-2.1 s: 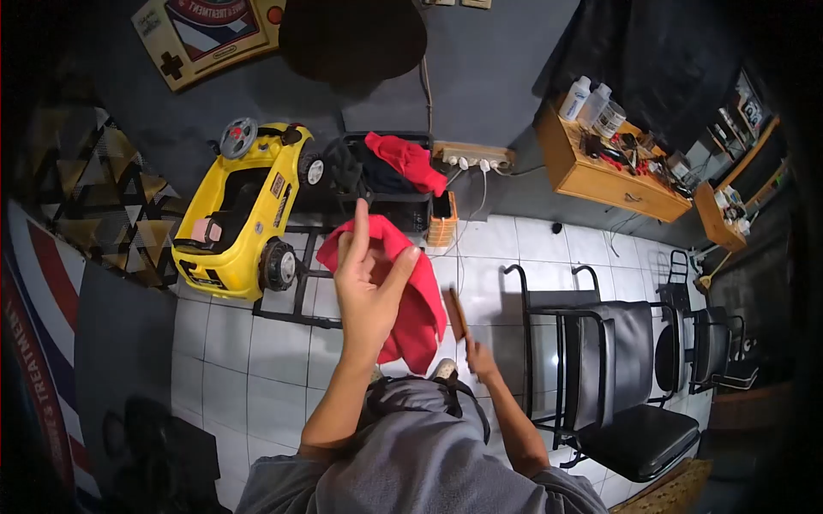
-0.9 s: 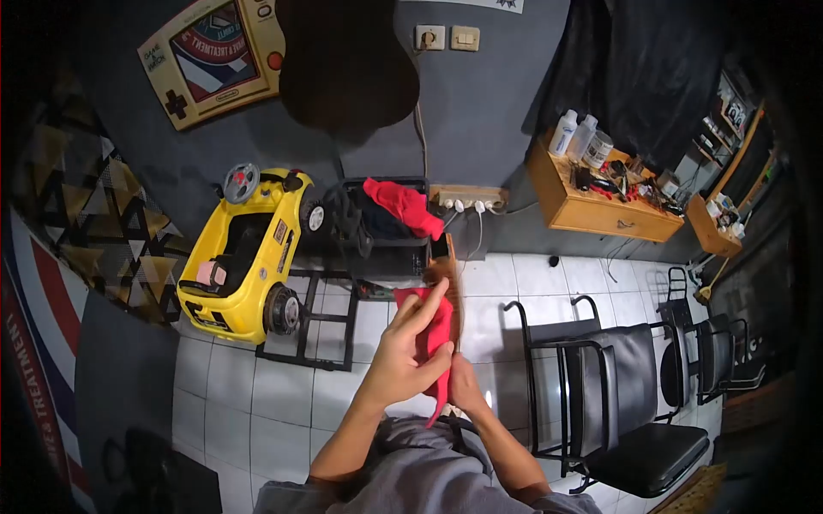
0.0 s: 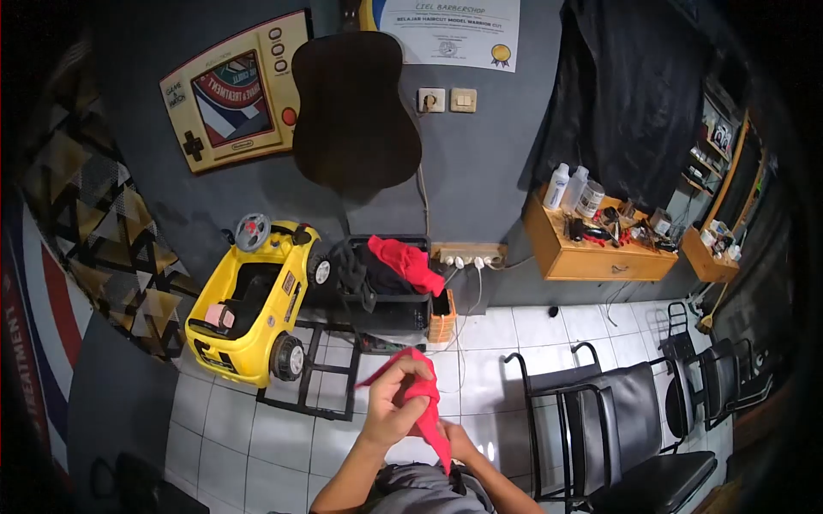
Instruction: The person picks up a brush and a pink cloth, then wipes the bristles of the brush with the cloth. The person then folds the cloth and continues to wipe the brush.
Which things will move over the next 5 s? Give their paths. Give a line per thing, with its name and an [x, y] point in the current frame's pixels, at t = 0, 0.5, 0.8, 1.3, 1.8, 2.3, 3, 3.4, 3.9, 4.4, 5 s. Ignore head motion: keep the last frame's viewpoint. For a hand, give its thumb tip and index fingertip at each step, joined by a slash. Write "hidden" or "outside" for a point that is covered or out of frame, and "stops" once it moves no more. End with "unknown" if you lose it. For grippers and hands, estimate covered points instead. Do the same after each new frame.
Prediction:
pink cloth: [422, 398] [413, 426] [415, 429] [415, 426] [414, 428] [418, 447] [433, 382] [420, 442] [416, 382] [414, 425] [382, 429]
wooden brush: [454, 377] [456, 388] [429, 390] [447, 427] [429, 390] [441, 418] [492, 390] [445, 404] [467, 400] [443, 351] [408, 447]
left hand: [424, 396]/[426, 378] [401, 409]/[407, 402] [412, 415]/[406, 418] [397, 423]/[404, 409] [406, 429]/[401, 410] [389, 451]/[386, 444] [384, 418]/[397, 401] [380, 437]/[390, 427] [380, 422]/[390, 408] [367, 399]/[379, 384] [352, 472]/[365, 461]
right hand: [438, 429]/[434, 433] [472, 413]/[465, 436] [450, 422]/[448, 443] [455, 444]/[461, 441] [439, 438]/[434, 429] [472, 447]/[469, 445] [486, 406]/[490, 392] [460, 434]/[464, 430] [476, 420]/[480, 406] [466, 401]/[462, 391] [436, 469]/[436, 458]

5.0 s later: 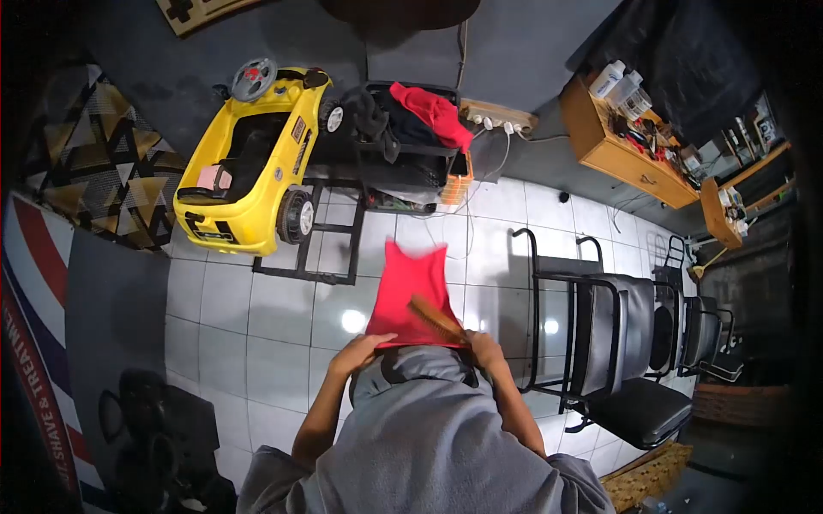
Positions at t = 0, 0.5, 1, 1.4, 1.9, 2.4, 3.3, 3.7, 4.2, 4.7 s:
pink cloth: [413, 298] [437, 334] [470, 302] [543, 295] [562, 276] [595, 263] [567, 251] [536, 268] [561, 252] [529, 277]
wooden brush: [438, 320] [459, 264] [514, 276] [544, 264] [498, 308] hidden hidden [480, 311] [482, 307] [483, 302]
left hand: [380, 352]/[393, 338] [423, 349]/[425, 340] [475, 291]/[471, 296] [552, 270]/[548, 270] [554, 238]/[555, 239] [605, 222]/[602, 219] [576, 199]/[573, 191] [521, 206]/[522, 202] [564, 219]/[564, 212] [524, 227]/[518, 218]
right hand: [468, 348]/[468, 335] [467, 326]/[463, 314] [519, 312]/[504, 331] [537, 305]/[515, 321] [507, 321]/[504, 338] [494, 299]/[486, 310] [480, 306]/[472, 312] [486, 318]/[488, 329] [483, 296]/[468, 303] [488, 305]/[487, 326]

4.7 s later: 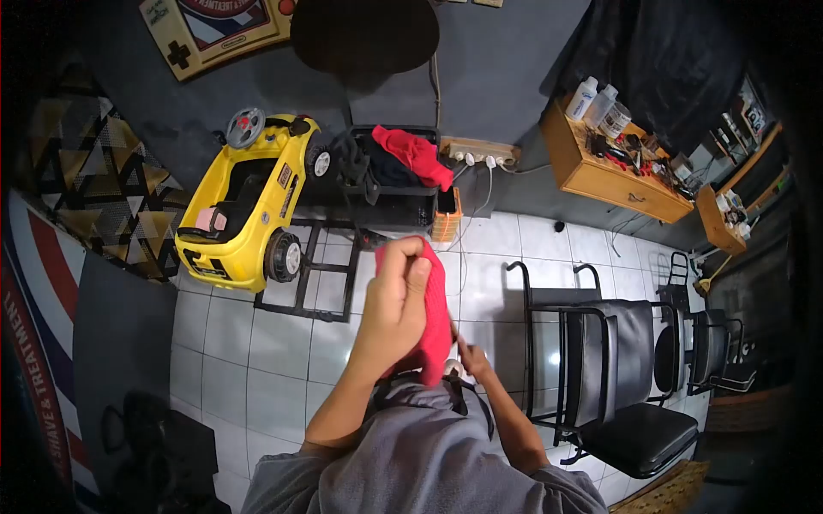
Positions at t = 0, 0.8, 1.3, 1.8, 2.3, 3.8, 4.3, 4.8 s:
pink cloth: [433, 308] [434, 312] [469, 313] [407, 311] [466, 311] [414, 303] [437, 308] [393, 298]
wooden brush: [457, 337] [461, 366] [465, 254] [456, 369] [498, 289] [454, 368] [462, 261] [446, 366]
left hand: [422, 262]/[422, 253] [425, 263]/[431, 258] [472, 276]/[475, 272] [390, 249]/[400, 244] [473, 290]/[477, 288] [401, 267]/[408, 259] [432, 264]/[436, 259] [376, 242]/[383, 235]
right hand: [460, 340]/[463, 360] [459, 364]/[470, 368] [485, 313]/[469, 343] [452, 367]/[467, 373] [496, 314]/[471, 342] [452, 368]/[466, 374] [463, 313]/[449, 340] [445, 367]/[453, 370]

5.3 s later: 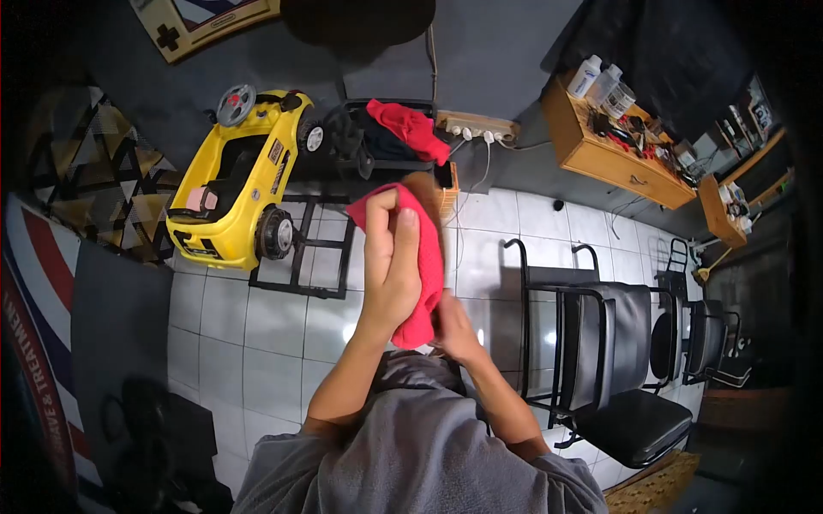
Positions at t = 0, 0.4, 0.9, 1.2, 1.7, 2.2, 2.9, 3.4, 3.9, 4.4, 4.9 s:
pink cloth: [423, 263] [374, 276] [413, 268] [363, 257] [379, 272] [358, 255] [400, 243] [364, 285] [372, 229] [372, 264] [392, 224]
wooden brush: [430, 218] [432, 337] [439, 239] [425, 334] [436, 253] [421, 330] [397, 202] [437, 345] [388, 196] [432, 331] [437, 320]
left hand: [407, 210]/[413, 202] [318, 193]/[333, 181] [365, 201]/[376, 190] [305, 182]/[329, 174] [321, 210]/[336, 199] [299, 180]/[319, 176] [347, 210]/[348, 194] [323, 214]/[281, 185] [400, 227]/[323, 183] [357, 216]/[295, 176] [411, 224]/[361, 176]
right hand: [439, 292]/[429, 316] [438, 339]/[449, 346] [451, 294]/[427, 316] [416, 333]/[428, 338] [454, 295]/[445, 319] [420, 331]/[432, 340] [420, 296]/[412, 324] [441, 346]/[452, 352] [426, 282]/[422, 319] [445, 345]/[453, 342] [421, 285]/[418, 308]

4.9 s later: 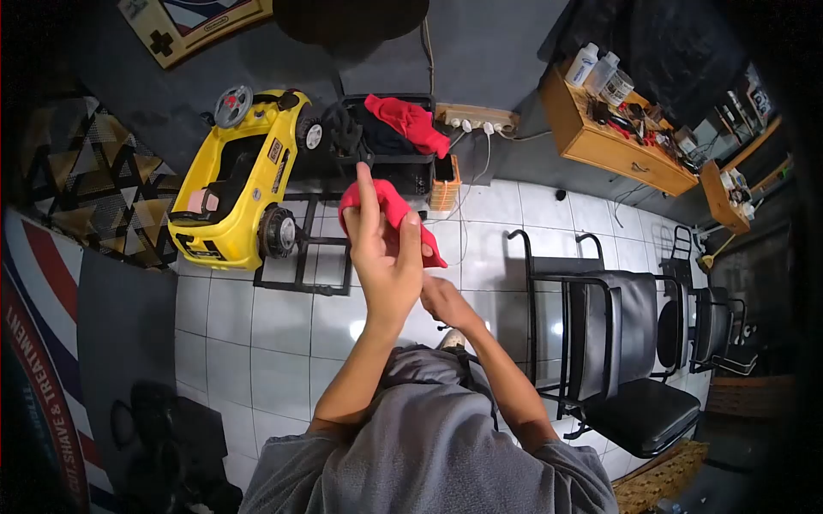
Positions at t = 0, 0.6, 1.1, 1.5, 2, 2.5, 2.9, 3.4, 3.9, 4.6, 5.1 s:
pink cloth: [393, 216] [409, 272] [426, 240] [402, 290] [425, 267] [417, 290] [439, 268] [428, 290] [453, 259] [443, 296] [406, 326]
wooden brush: [443, 313] [448, 299] [451, 313] [454, 323] [455, 312] [457, 299] [443, 245] [460, 316] [464, 309] [469, 299] [450, 275]
left hand: [412, 216]/[360, 169] [396, 230]/[356, 186] [427, 244]/[400, 183] [377, 231]/[359, 176] [425, 233]/[424, 207] [402, 244]/[412, 219] [438, 244]/[435, 206] [415, 253]/[417, 225] [454, 258]/[455, 202] [429, 256]/[414, 245] [421, 310]/[397, 298]
right hand: [425, 277]/[423, 301] [456, 315]/[460, 332] [429, 293]/[423, 307] [458, 336]/[467, 344] [432, 290]/[427, 308] [468, 322]/[470, 334] [446, 290]/[429, 311] [469, 327]/[473, 342] [439, 296]/[426, 303] [474, 313]/[474, 332] [463, 297]/[459, 321]

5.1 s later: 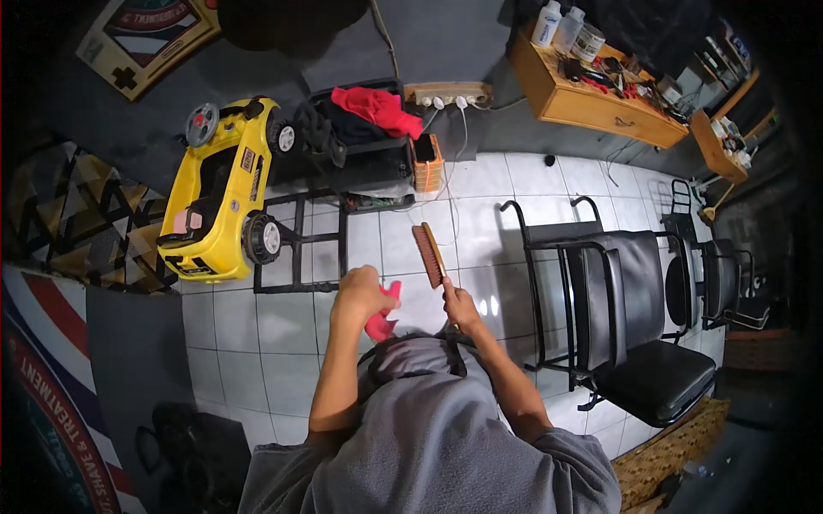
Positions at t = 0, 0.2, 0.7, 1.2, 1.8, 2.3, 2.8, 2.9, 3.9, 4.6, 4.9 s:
pink cloth: [383, 316] [390, 309] [391, 284] [372, 267] [343, 251] [358, 262] [307, 266] [302, 272] [300, 269] [342, 243] [301, 273]
wooden brush: [431, 257] [424, 253] [409, 247] [460, 276] [415, 312] [417, 223] [426, 300] [430, 300] [432, 318] [428, 320] [426, 321]
left hand: [396, 298]/[372, 288] [385, 295]/[373, 290] [386, 234]/[390, 233] [341, 217]/[354, 215] [321, 202]/[332, 192] [327, 217]/[334, 208] [261, 214]/[271, 192] [247, 218]/[257, 194] [242, 235]/[248, 192] [317, 203]/[325, 191] [248, 208]/[258, 189]
right hand: [447, 278]/[447, 303] [443, 278]/[441, 304] [428, 280]/[427, 297] [465, 289]/[464, 311] [417, 312]/[431, 318] [440, 262]/[436, 286] [434, 312]/[428, 302] [442, 317]/[441, 310] [437, 323]/[441, 321] [385, 287]/[380, 295] [427, 325]/[434, 326]

